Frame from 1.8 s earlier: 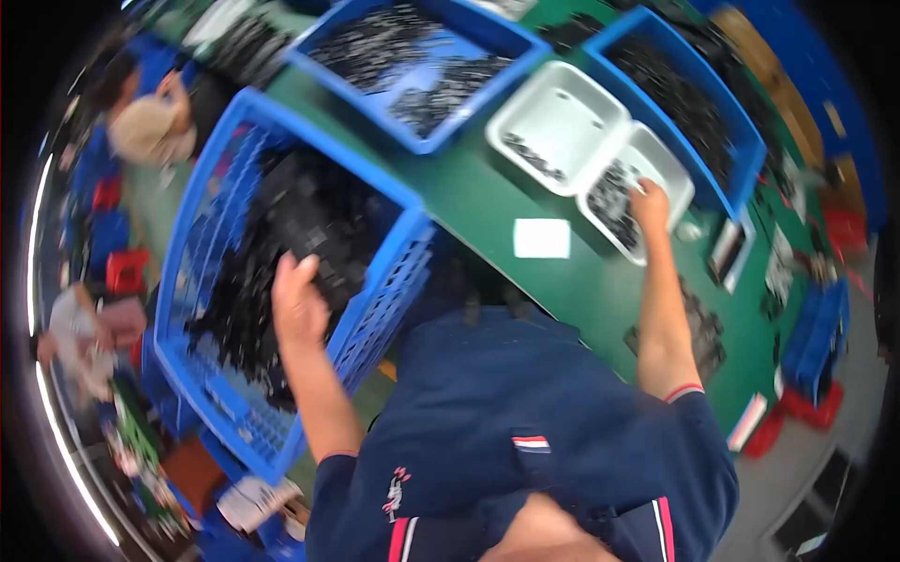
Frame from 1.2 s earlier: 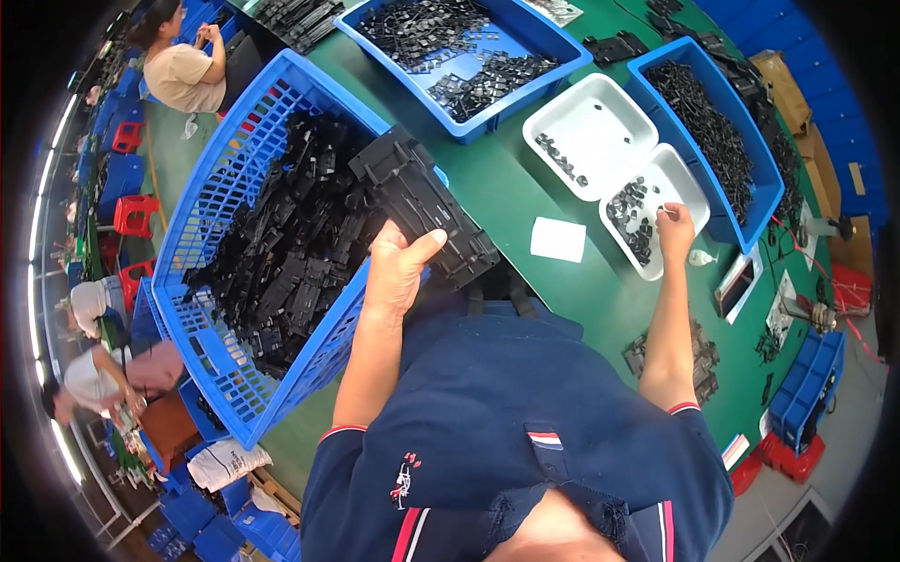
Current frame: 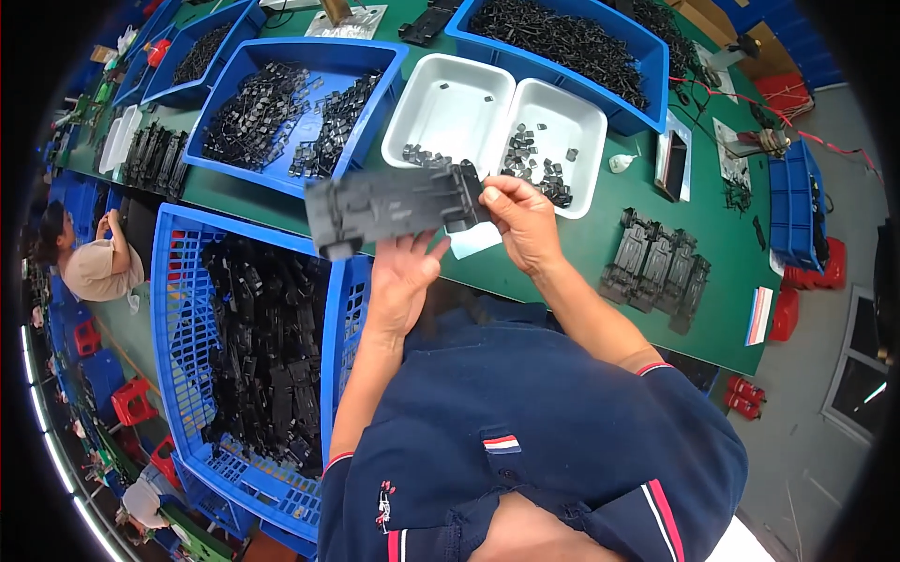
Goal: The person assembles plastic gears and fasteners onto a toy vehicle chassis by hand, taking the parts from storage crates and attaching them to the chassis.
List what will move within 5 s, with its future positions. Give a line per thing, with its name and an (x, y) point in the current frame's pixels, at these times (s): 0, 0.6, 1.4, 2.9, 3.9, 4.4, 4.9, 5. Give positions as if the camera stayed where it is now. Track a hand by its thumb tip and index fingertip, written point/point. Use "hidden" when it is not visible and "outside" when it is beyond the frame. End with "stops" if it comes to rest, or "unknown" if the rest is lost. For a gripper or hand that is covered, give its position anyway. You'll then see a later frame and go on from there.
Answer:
black toy car chassis: (397, 207) (380, 263) (382, 277) (384, 268) (394, 254) stops
small black plastic clip: hidden (498, 266) (500, 225) (493, 220) (479, 267) stops
left hand: (430, 258)/(404, 200) (377, 255)/(366, 233) (388, 272)/(369, 248) (391, 261)/(377, 243) (409, 255)/(400, 235) (416, 262)/(411, 244) (423, 261)/(417, 246) (424, 261)/(418, 246)
right hand: (490, 192)/(488, 180) (498, 276)/(495, 261) (501, 226)/(499, 224) (504, 227)/(503, 220) (499, 272)/(489, 267) stops

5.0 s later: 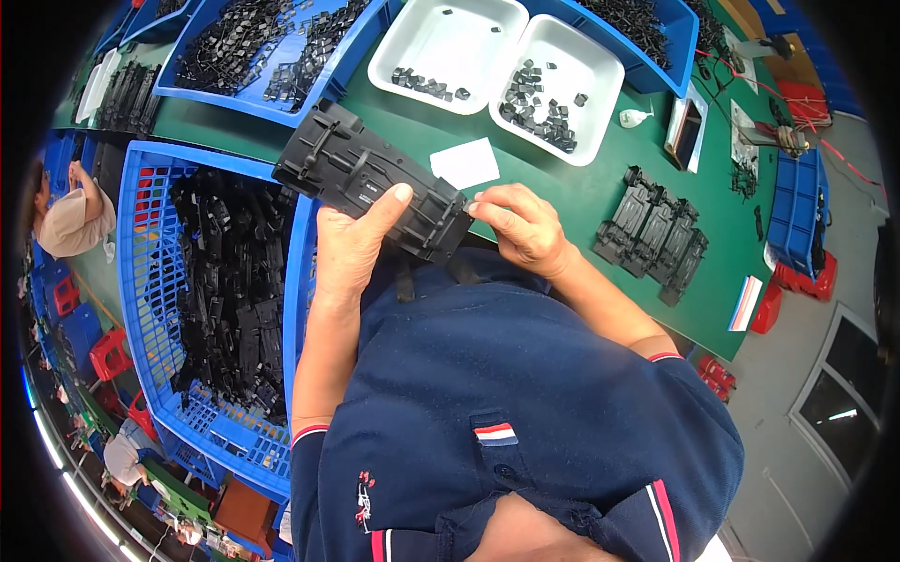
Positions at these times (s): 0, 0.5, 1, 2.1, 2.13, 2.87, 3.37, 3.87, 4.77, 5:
black toy car chassis: (374, 181) (374, 178) (371, 183) (364, 191) (365, 191) (362, 193) (359, 192) (357, 174) (365, 163) (367, 162)
small black plastic clip: hidden hidden hidden (536, 126) (535, 129) (484, 159) (484, 158) (494, 148) (452, 198) (452, 199)
left hand: (404, 190)/(398, 173) (406, 189)/(399, 171) (392, 188)/(387, 172) (381, 196)/(374, 175) (383, 195)/(375, 174) (381, 195)/(376, 181) (377, 196)/(373, 181) (375, 171)/(366, 159) (398, 160)/(385, 152) (401, 159)/(391, 150)
right hand: (495, 214)/(478, 207) (494, 211)/(474, 204) (501, 182)/(503, 172) (543, 128)/(542, 123) (542, 132)/(539, 127) (491, 165)/(487, 159) (492, 163)/(488, 155) (505, 150)/(501, 148) (455, 198)/(465, 191) (455, 199)/(465, 192)

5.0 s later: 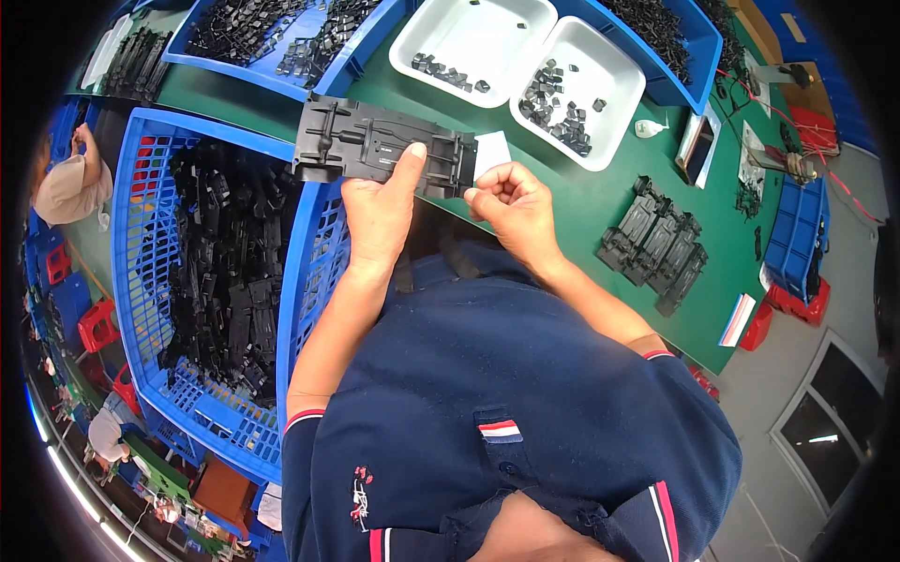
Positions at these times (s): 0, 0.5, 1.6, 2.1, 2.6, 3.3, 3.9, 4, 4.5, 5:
black toy car chassis: (385, 146) (388, 146) (388, 148) (362, 174) (349, 182) (427, 174) (435, 181) stops
left hand: (422, 147)/(411, 137) (428, 152)/(418, 138) (423, 151)/(412, 138) (385, 172)/(379, 162) (371, 173)/(370, 167) (435, 169)/(434, 157) (442, 176)/(445, 166) stops
right hand: (469, 192)/(480, 186) (470, 193)/(481, 187) (466, 193)/(481, 186) (502, 74)/(496, 64) (489, 75)/(489, 70) (509, 152)/(507, 147) (504, 149)/(503, 143) (504, 149)/(503, 143) (502, 147)/(503, 141) (511, 152)/(508, 147)

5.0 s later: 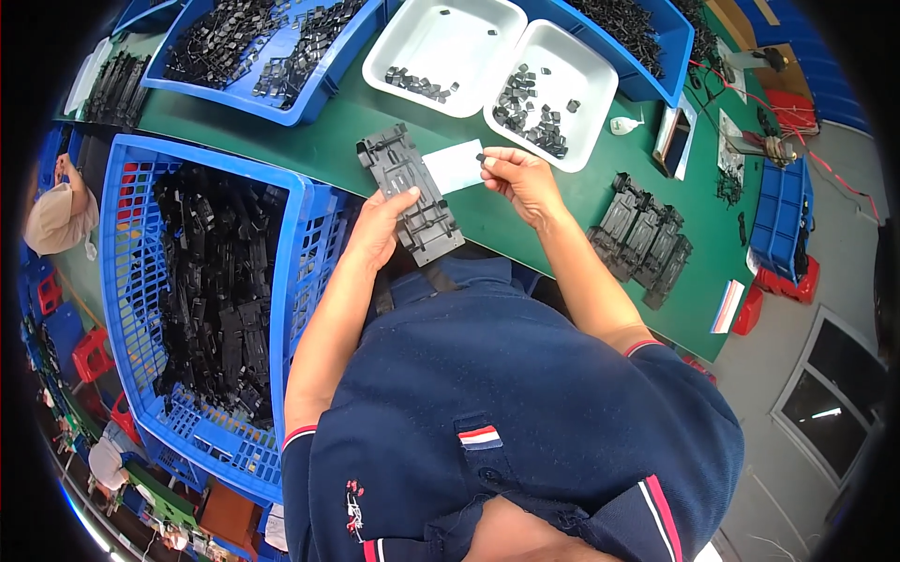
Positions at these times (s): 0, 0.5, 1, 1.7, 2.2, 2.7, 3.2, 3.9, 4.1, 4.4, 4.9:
black toy car chassis: (409, 194) (405, 184) (411, 180) (429, 170) (435, 165) (438, 160) (437, 158) (434, 159) (434, 160) (434, 161) (436, 169)
small black plastic clip: (481, 157) (481, 152) (484, 161) (474, 144) (479, 145) (481, 142) (481, 139) (476, 139) stops
left hand: (415, 190)/(418, 179) (415, 191)/(416, 172) (429, 197)/(429, 176) (454, 202)/(455, 189) (459, 201)/(454, 188) (459, 198)/(453, 189) (455, 197)/(449, 195) (456, 197)/(450, 189) (456, 199)/(450, 191) (457, 199)/(452, 190) (461, 203)/(460, 194)

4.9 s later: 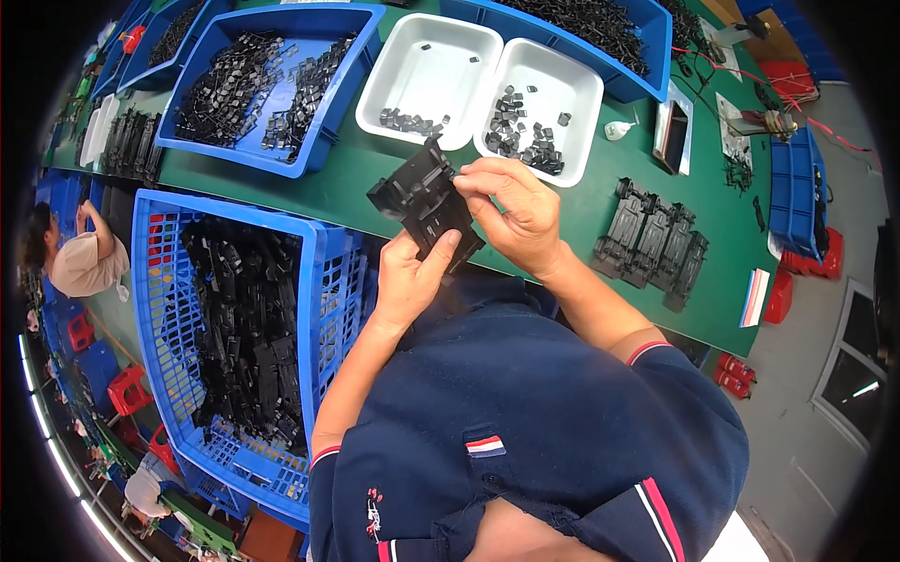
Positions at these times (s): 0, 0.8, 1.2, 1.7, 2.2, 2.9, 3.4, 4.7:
black toy car chassis: (429, 205) (428, 200) (426, 203) (416, 234) (405, 251) (409, 255) (414, 254) (414, 247)
left hand: (455, 234)/(455, 225) (453, 232)/(446, 225) (456, 233)/(453, 220) (421, 232)/(424, 217) (396, 242)/(404, 227) (397, 242)/(407, 229) (397, 240)/(410, 230) (407, 238)/(411, 224)
right hand: (470, 192)/(465, 179) (469, 191)/(464, 179) (460, 186)/(454, 170) (453, 116)/(453, 110) (447, 117)/(445, 115) (482, 186)/(478, 178) (485, 191)/(483, 184) (484, 184)/(483, 180)

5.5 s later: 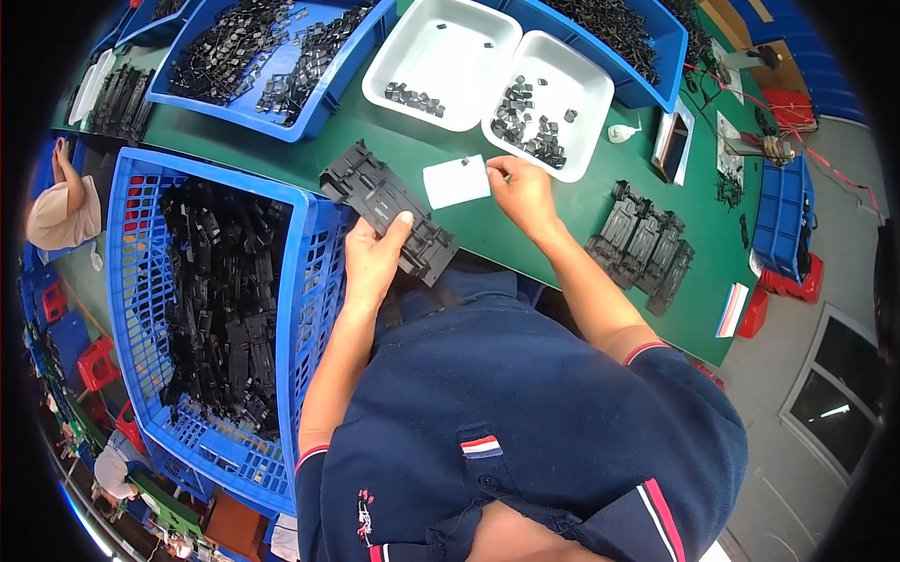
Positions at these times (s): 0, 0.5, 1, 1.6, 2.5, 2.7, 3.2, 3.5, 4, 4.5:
black toy car chassis: (388, 212) (389, 217) (401, 212) (415, 206) (420, 197) (409, 172) (408, 159) (411, 156) (415, 151) (416, 148)
small black plastic clip: (465, 162) (465, 163) (465, 163) (471, 166) (453, 183) (433, 195) (411, 195) (407, 191) (409, 186) (411, 180)
right hand: (492, 169)/(492, 161) (472, 161)/(473, 157) (471, 162)/(471, 159) (479, 168)/(481, 167) (468, 189)/(465, 180) (448, 206)/(443, 198) (430, 207)/(422, 200) (426, 201)/(418, 195) (430, 198)/(420, 188) (433, 193)/(422, 183)

